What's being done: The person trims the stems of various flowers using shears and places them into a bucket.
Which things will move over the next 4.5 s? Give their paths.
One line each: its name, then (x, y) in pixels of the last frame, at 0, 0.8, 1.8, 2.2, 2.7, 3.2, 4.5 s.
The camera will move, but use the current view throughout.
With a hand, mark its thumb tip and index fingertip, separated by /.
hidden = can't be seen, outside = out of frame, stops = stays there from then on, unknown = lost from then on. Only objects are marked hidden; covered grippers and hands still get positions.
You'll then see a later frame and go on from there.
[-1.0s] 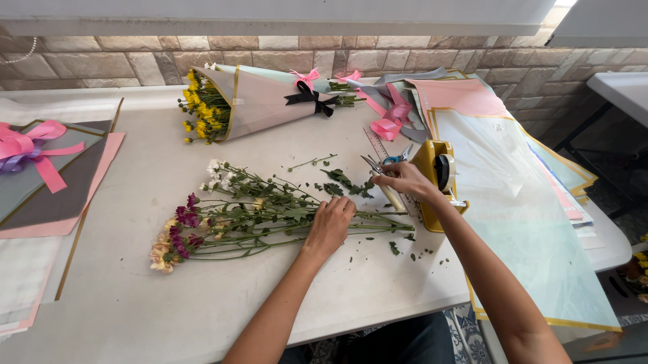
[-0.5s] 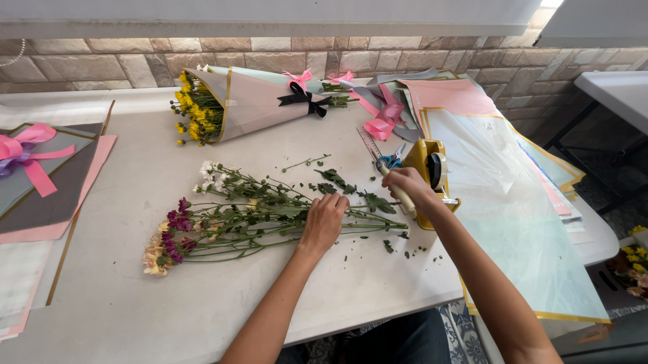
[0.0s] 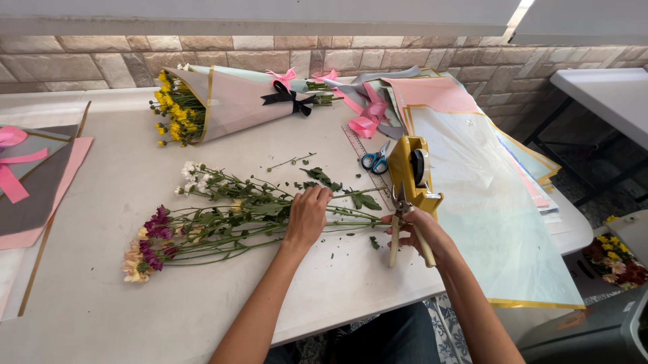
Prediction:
cream-handled pruning shears: (405, 224) (399, 224) (401, 226) (402, 228) (405, 227) (400, 208) (355, 175)
left hand: (328, 197)/(330, 198) (329, 197)/(331, 198) (331, 203)/(330, 204) (333, 206)/(332, 207) (331, 207)/(334, 205) (330, 210)/(334, 210) (354, 232)/(335, 212)
right hand: (404, 217)/(390, 208) (391, 217)/(385, 219) (387, 225)/(391, 238) (390, 226)/(395, 237) (390, 229)/(398, 242) (383, 209)/(392, 191) (340, 180)/(357, 164)

